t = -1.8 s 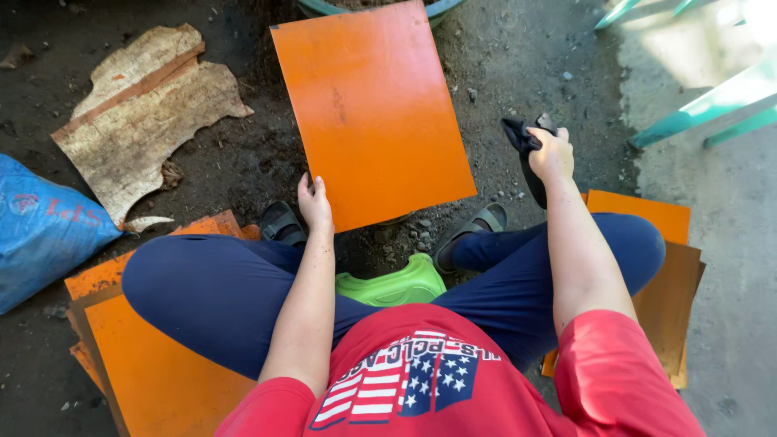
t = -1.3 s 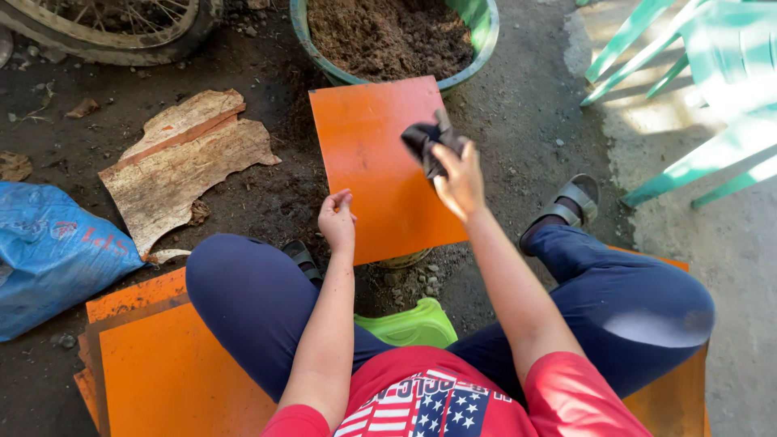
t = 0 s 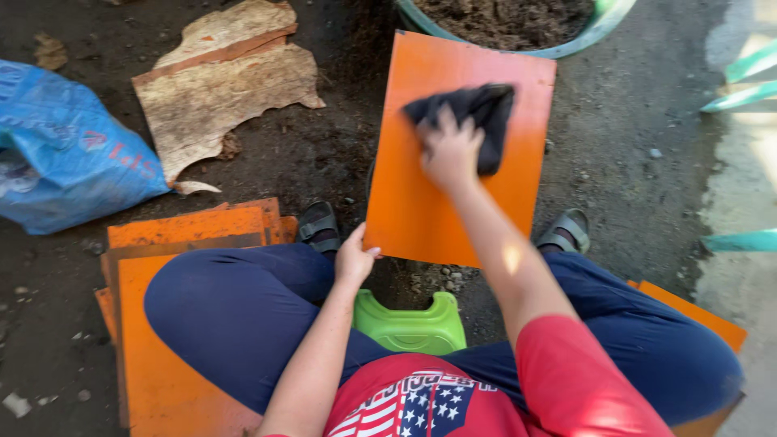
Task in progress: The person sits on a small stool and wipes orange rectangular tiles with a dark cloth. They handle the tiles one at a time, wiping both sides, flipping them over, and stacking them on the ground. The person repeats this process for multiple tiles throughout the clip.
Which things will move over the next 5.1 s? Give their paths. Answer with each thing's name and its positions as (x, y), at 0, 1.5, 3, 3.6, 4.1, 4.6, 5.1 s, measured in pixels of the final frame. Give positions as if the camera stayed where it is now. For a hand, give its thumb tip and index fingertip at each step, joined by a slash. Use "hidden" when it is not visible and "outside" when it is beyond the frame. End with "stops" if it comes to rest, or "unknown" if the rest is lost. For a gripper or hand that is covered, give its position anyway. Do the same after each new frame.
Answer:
orange rectangular tile: (461, 152) (520, 148) (479, 128) (461, 102) (461, 112) (553, 57) (577, 128)
dark cloth: (467, 121) (583, 192) outside (657, 39) (603, 123) outside outside
left hand: (379, 248)/(371, 220) (473, 219)/(508, 203) (354, 145)/(350, 128) (323, 127)/(313, 108) (325, 140)/(313, 118) (399, 158)/(391, 148) (609, 37)/outside
right hand: (428, 157)/(423, 129) (601, 134)/(593, 144) (721, 12)/(727, 15) (699, 38)/(685, 25) (627, 99)/(622, 83) outside outside

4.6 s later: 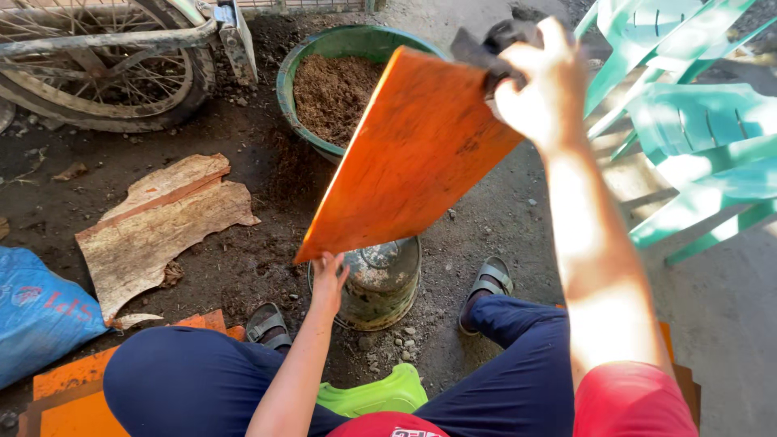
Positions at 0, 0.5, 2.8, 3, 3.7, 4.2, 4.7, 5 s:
orange rectangular tile: (407, 152) (413, 180) (377, 260) (376, 262) (369, 273) (368, 266) (374, 259) (364, 256)
dark cloth: (500, 51) (464, 72) (362, 252) (351, 258) (487, 206) (410, 195) (388, 239) (474, 245)
left hand: (329, 250)/(322, 246) (391, 125)/(375, 71) (287, 282)/(296, 290) (285, 293)/(292, 299) (275, 304)/(281, 308) (284, 286)/(294, 291) (284, 283)/(293, 285) (280, 287)/(291, 288)
right hand: (517, 82)/(505, 56) (432, 98)/(425, 78) (331, 273)/(330, 254) (310, 292)/(304, 275) (492, 189)/(497, 188) (423, 188)/(428, 199) (351, 262)/(358, 236) (455, 259)/(464, 235)

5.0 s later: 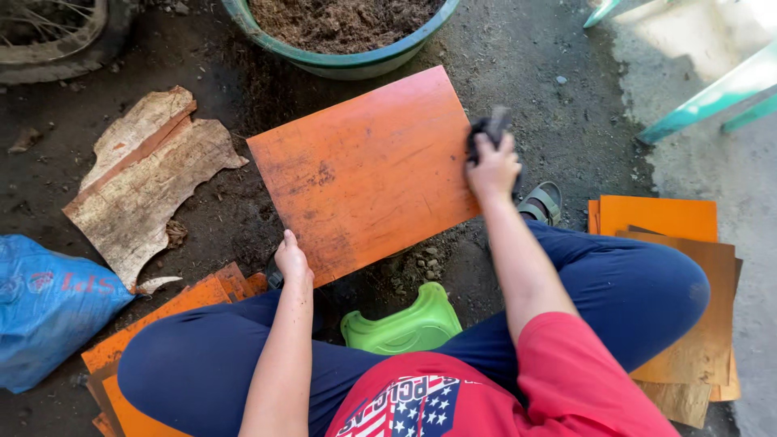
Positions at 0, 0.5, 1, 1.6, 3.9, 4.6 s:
orange rectangular tile: (367, 176) (378, 171) (388, 158) (392, 145) (384, 160) (398, 160)
dark cloth: (490, 143) (487, 110) (355, 122) (359, 198) (378, 164) (341, 178)
left hand: (284, 226)/(297, 223) (272, 225)/(284, 215) (313, 218)/(299, 206) (319, 210)/(306, 197) (296, 225)/(299, 222) (311, 233)/(308, 229)
right hand: (470, 163)/(478, 133) (487, 111)/(506, 73) (348, 137)/(332, 112) (376, 228)/(347, 220) (385, 194)/(370, 183) (331, 207)/(324, 207)

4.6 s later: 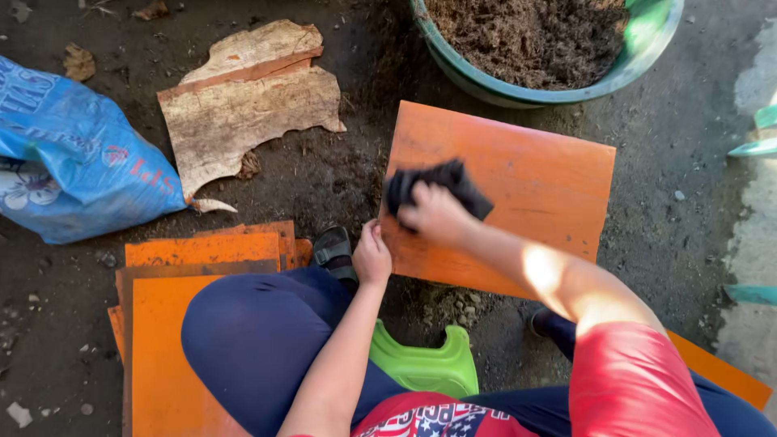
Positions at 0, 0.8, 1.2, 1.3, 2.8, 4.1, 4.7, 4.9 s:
orange rectangular tile: (495, 200) (494, 239) (491, 257) (489, 245) (477, 212) (746, 139) (694, 216) (672, 225)
dark cloth: (437, 194) (491, 128) (509, 149) (458, 169) (602, 262) outside outside outside
left hand: (378, 228)/(376, 221) (377, 232)/(372, 228) (377, 229)/(375, 231) (373, 229)/(369, 232) (362, 236)/(359, 242) (444, 147)/(456, 138) (529, 192)/(541, 176) (671, 94)/outside
right hand: (414, 217)/(407, 213) (477, 145)/(469, 133) (481, 155)/(478, 148) (421, 188)/(412, 179) (564, 266)/(593, 250) outside outside outside

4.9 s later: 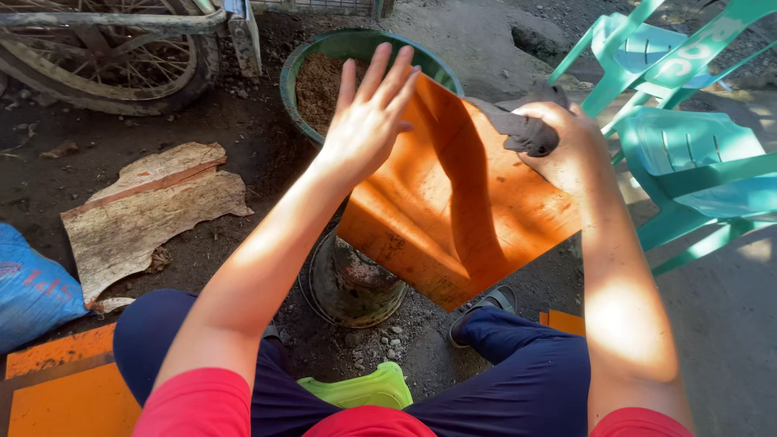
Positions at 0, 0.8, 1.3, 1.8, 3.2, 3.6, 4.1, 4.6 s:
orange rectangular tile: (452, 194) (441, 196) (437, 187) (409, 190) (382, 225) (385, 220) (295, 211) (217, 142)
dark cloth: (524, 125) (569, 142) (523, 231) (415, 299) (459, 275) (446, 275) (432, 250) (391, 243)
left hand: (406, 119)/(417, 68) (406, 109)/(413, 91) (384, 110)/(381, 108) (373, 138)/(340, 120) (282, 241)/(284, 234) (282, 243)/(287, 239) (216, 267)/(233, 260) (157, 271)/(182, 252)
right hand: (516, 157)/(517, 112) (564, 178)/(548, 147) (511, 226)/(531, 219) (418, 269)/(424, 263) (452, 258)/(465, 236) (444, 260)/(457, 233) (440, 238)/(452, 224) (360, 271)/(369, 235)

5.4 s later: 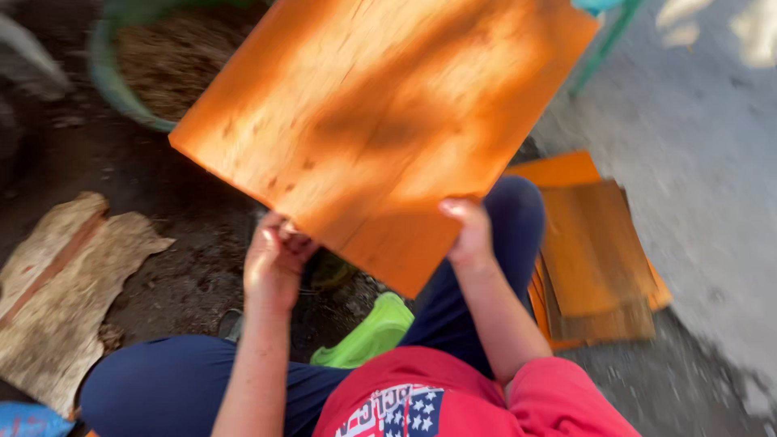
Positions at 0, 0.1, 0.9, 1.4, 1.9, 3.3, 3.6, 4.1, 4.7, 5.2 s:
orange rectangular tile: (388, 115) (496, 131) (608, 250) (588, 259) (588, 259) hidden hidden hidden hidden hidden
dark cloth: (312, 209) (311, 213) (311, 213) (311, 213) (311, 213) (315, 198) (314, 197) (312, 198) (312, 199) (315, 193)
left hand: (260, 230)/(281, 210) (277, 231)/(273, 207) (251, 248)/(244, 229) unknown
right hand: (448, 208)/(439, 175) (573, 223)/(569, 178) (593, 263)/(597, 245) (554, 248)/(575, 232) (366, 162)/(352, 123) (316, 224)/(298, 187) (317, 224)/(299, 186) (317, 225)/(299, 187) (315, 227)/(298, 189) (326, 213)/(308, 187)

